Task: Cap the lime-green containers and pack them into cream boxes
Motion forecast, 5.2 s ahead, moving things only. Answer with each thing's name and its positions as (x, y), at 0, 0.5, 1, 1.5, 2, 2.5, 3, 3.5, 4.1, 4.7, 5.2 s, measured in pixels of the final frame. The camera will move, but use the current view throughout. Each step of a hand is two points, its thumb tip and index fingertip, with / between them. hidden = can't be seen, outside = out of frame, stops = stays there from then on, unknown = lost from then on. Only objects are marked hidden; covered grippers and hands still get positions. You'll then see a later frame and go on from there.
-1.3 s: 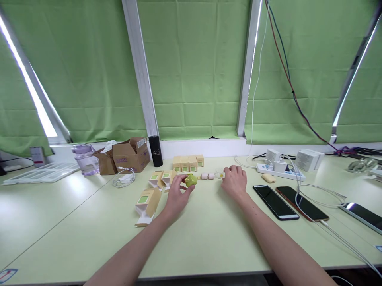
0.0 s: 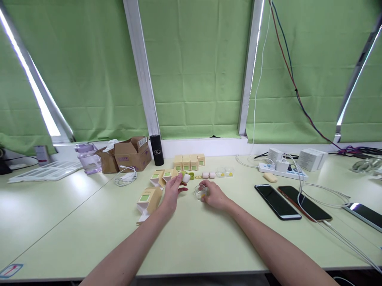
lime-green cap with white insert: (185, 177) (184, 177) (185, 177) (186, 178) (188, 179) (190, 182) (191, 182) (191, 183) (192, 184) (195, 180) (196, 179)
left hand: (183, 174)/(185, 179) (181, 173)/(184, 179) (182, 173)/(185, 179) (183, 174)/(186, 179) (188, 176)/(188, 181) (190, 177)/(190, 183) (192, 179)/(191, 183) (193, 180)/(192, 184) (194, 181)/(192, 185) (199, 189)/(193, 177) (198, 187)/(193, 177)

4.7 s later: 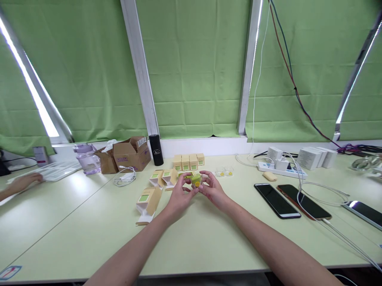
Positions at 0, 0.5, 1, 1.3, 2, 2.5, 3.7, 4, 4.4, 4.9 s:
lime-green cap with white insert: (195, 180) (195, 179) (195, 179) (197, 176) (196, 177) (196, 179) (192, 184) (194, 185) (197, 189) (197, 191)
small clear container with yellow mark: (197, 184) (196, 184) (196, 183) (200, 178) (202, 178) (201, 182) (197, 185) (199, 188) (199, 195) (199, 197)
left hand: (199, 188)/(192, 176) (197, 187)/(193, 177) (196, 186)/(192, 177) (196, 186)/(192, 175) (195, 184)/(191, 176) (195, 184)/(192, 176) (195, 191)/(193, 180) (197, 193)/(195, 180) (199, 197)/(199, 186) (200, 199)/(201, 189)
right hand: (199, 186)/(201, 174) (196, 186)/(198, 174) (198, 184)/(198, 174) (204, 179)/(203, 172) (204, 181)/(206, 172) (201, 184)/(205, 171) (205, 177)/(207, 178) (208, 172)/(208, 181) (207, 174)/(208, 181) (205, 175)/(207, 181)

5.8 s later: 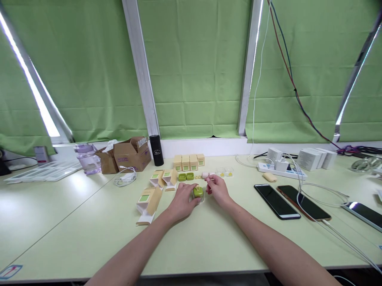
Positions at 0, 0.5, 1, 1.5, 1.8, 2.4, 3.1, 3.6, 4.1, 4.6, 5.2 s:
cream box with green label: (149, 203) (149, 203) (160, 196) (199, 165) (209, 167) (198, 178) (198, 182) (184, 174) (185, 172) (187, 182) (195, 179)
left hand: (199, 199)/(198, 186) (168, 181)/(165, 170) (157, 198)/(157, 183) (194, 175)/(197, 161) (199, 182)/(198, 164) (190, 182)/(193, 170) (195, 189)/(193, 180) (193, 180)/(184, 169) (186, 172)/(179, 170) (190, 172)/(182, 172) (196, 183)/(193, 172)
right hand: (205, 177)/(206, 181) (205, 176)/(207, 181) (205, 177)/(206, 181) (199, 178)/(200, 173) (203, 176)/(204, 172) (208, 184)/(202, 169) (209, 182)/(206, 171) (208, 182)/(205, 171) (207, 183)/(204, 170) (202, 190)/(194, 177) (206, 180)/(201, 172)

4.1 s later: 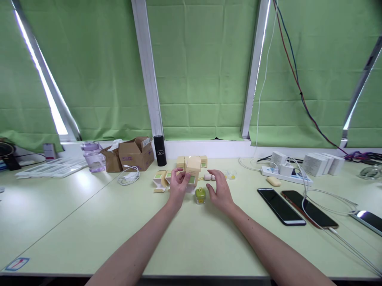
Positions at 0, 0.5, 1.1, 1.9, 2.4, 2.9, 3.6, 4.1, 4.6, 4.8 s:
cream box with green label: (192, 172) (194, 182) (201, 180) (199, 181) (200, 181) (203, 180) (204, 178) (201, 178) stops
left hand: (190, 173)/(183, 171) (193, 173)/(186, 173) (200, 185)/(196, 173) (199, 181)/(195, 173) (200, 182)/(197, 174) (203, 185)/(200, 172) (207, 192)/(201, 170) (201, 184)/(197, 170) (199, 183)/(196, 172) (199, 182)/(196, 173)
right hand: (210, 185)/(208, 172) (205, 192)/(198, 179) (209, 182)/(205, 173) (206, 187)/(203, 175) (205, 184)/(203, 174) (208, 180)/(206, 173) (209, 179)/(207, 172) (208, 180)/(205, 172) stops

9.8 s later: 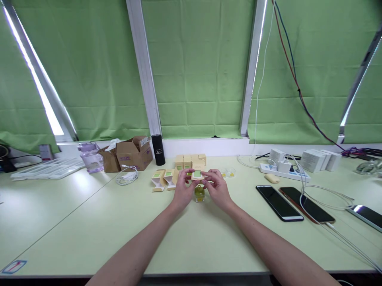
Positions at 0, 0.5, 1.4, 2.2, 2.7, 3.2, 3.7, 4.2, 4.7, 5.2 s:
lime-green cap with white insert: (199, 191) (199, 191) (199, 191) (199, 191) (199, 191) (203, 187) (207, 184) stops
small clear container with yellow mark: (199, 199) (199, 199) (199, 199) (199, 199) (199, 198) (203, 194) (207, 191) stops
cream box with green label: (198, 174) (198, 173) (196, 171) (195, 168) (187, 171) (190, 177) (196, 185) (197, 187) stops
left hand: (198, 179)/(194, 172) (199, 180)/(198, 170) (198, 180)/(193, 167) (193, 176)/(189, 168) (192, 175)/(185, 174) (190, 180)/(185, 172) (194, 185)/(189, 175) (194, 179)/(195, 177) (192, 178)/(194, 175) (188, 186)/(194, 175)
right hand: (203, 180)/(201, 174) (202, 181)/(201, 173) (202, 183)/(200, 173) (199, 191)/(193, 180) (201, 194)/(193, 186) (205, 191)/(204, 183) (209, 189)/(208, 182) stops

